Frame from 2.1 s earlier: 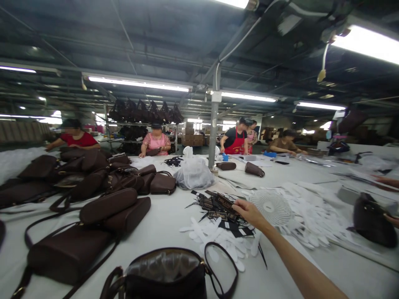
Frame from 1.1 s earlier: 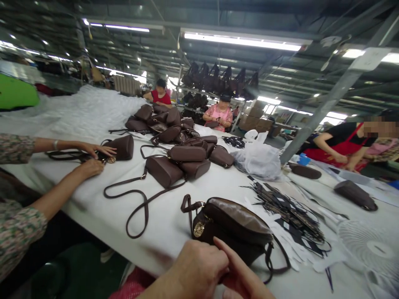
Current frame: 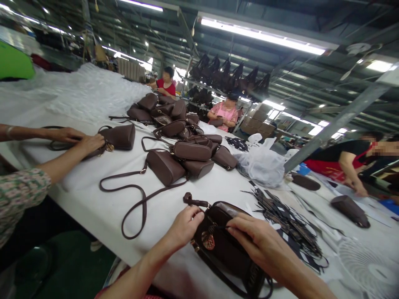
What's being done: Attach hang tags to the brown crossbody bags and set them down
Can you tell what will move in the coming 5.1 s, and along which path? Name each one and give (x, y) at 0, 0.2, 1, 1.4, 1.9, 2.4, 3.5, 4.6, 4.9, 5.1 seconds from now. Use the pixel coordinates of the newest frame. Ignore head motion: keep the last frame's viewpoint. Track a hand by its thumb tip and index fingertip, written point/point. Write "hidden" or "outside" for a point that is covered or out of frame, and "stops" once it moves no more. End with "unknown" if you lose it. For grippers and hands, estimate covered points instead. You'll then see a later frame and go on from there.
black hang tag: (221, 216) (224, 209) hidden hidden hidden hidden hidden hidden hidden hidden
left hand: (203, 215)/(207, 220) (207, 218)/(211, 208) (198, 195)/(199, 201) (199, 195)/(199, 202) (209, 210)/(212, 208) (195, 206)/(197, 212) (204, 203)/(201, 204) (203, 199)/(200, 204) stops
right hand: (230, 227)/(228, 236) (229, 215)/(232, 224) (224, 199)/(225, 205) (217, 201)/(218, 206) (212, 199)/(214, 203) (205, 203)/(202, 208) (208, 201)/(204, 205) stops

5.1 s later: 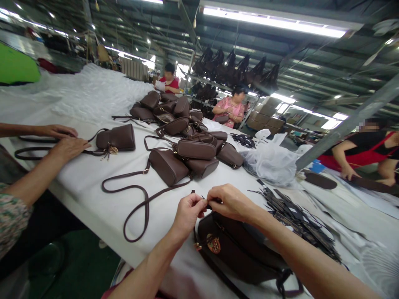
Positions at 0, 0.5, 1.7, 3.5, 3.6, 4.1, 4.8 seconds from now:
brown crossbody bag: (240, 248) (241, 247) (245, 259) (240, 257) (240, 260) (249, 255) (237, 235)
black hang tag: hidden hidden (241, 225) hidden hidden (167, 259) (180, 246)
left hand: (207, 201)/(204, 207) (206, 204)/(204, 208) (206, 205)/(201, 208) (192, 208)/(198, 201) (191, 209)/(198, 202) (153, 249)/(166, 242) (202, 205)/(207, 206)
right hand: (212, 202)/(210, 209) (213, 200)/(209, 203) (242, 224)/(222, 219) (198, 205)/(199, 205) (203, 207)/(202, 204) (235, 234)/(226, 222) (260, 244)/(252, 208)

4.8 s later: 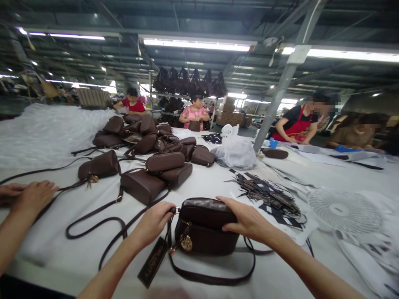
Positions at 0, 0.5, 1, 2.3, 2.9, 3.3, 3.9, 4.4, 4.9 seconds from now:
brown crossbody bag: (208, 228) (210, 231) (208, 229) (209, 231) (209, 234) (211, 250) (209, 218) (202, 210) (202, 216)
black hang tag: (153, 262) (157, 262) (155, 262) (163, 286) (172, 273) (170, 286) hidden hidden hidden
left hand: (172, 213)/(179, 212) (171, 213)/(178, 210) (156, 212)/(165, 205) (145, 220)/(145, 218) outside (131, 203)/(132, 200) (210, 162)/(202, 166) (153, 153)/(156, 162) (169, 146)/(175, 155)
right hand: (227, 228)/(217, 199) (233, 234)/(223, 198) (234, 234)/(224, 208) (219, 281)/(214, 283) unknown

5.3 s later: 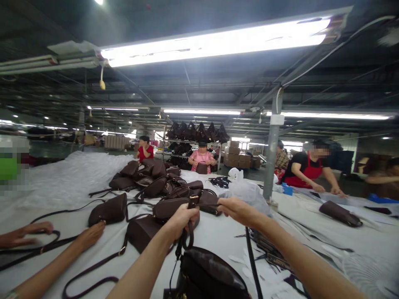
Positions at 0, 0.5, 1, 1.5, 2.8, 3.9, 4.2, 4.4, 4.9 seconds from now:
brown crossbody bag: (211, 277) (213, 273) (214, 282) (215, 289) (221, 289) (221, 291) (216, 286) (212, 283) (211, 278)
black hang tag: hidden hidden (171, 298) outside (187, 285) (178, 294) (171, 293) (170, 292) hidden
white paper strip: hidden hidden hidden hidden hidden (286, 281) (231, 265) (224, 260) (224, 261)
left hand: (201, 210)/(194, 213) (193, 197)/(195, 206) (223, 226)/(217, 215) (217, 228)/(215, 223) (207, 221)/(207, 221) (210, 216)/(205, 221) (214, 232)/(219, 217) (212, 238)/(220, 215) (212, 219)/(219, 228)
right hand: (221, 207)/(223, 214) (214, 226)/(211, 228) (218, 215)/(218, 219) (222, 212)/(222, 218) (275, 282)/(273, 277) (259, 249)/(264, 260) (212, 232)/(212, 234) (213, 230)/(211, 235) (212, 222)/(215, 237)

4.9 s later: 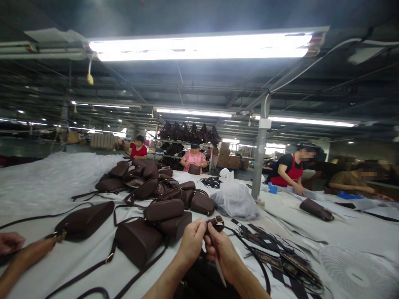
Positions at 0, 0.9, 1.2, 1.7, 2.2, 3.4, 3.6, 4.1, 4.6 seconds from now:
brown crossbody bag: (204, 281) (216, 293) (215, 294) outside outside (210, 280) (210, 288) outside (211, 297)
white paper strip: (217, 262) (220, 235) (220, 228) (221, 241) (223, 244) (214, 238) (214, 224) (219, 257) (211, 221)
left hand: (206, 220)/(212, 229) (211, 229)/(209, 237) (211, 229)/(209, 235) (213, 235)/(212, 241) (215, 238)/(215, 242) (210, 232)/(209, 243) (212, 233)/(207, 244) (225, 262)/(218, 261) (210, 236)/(211, 220)
right hand: (206, 224)/(209, 238) (219, 228)/(220, 240) (224, 227)/(218, 226) (217, 233)/(220, 243) (219, 234)/(224, 243) (218, 227)/(218, 235) (217, 207)/(216, 213) (210, 189)/(207, 192) (215, 237)/(219, 239)

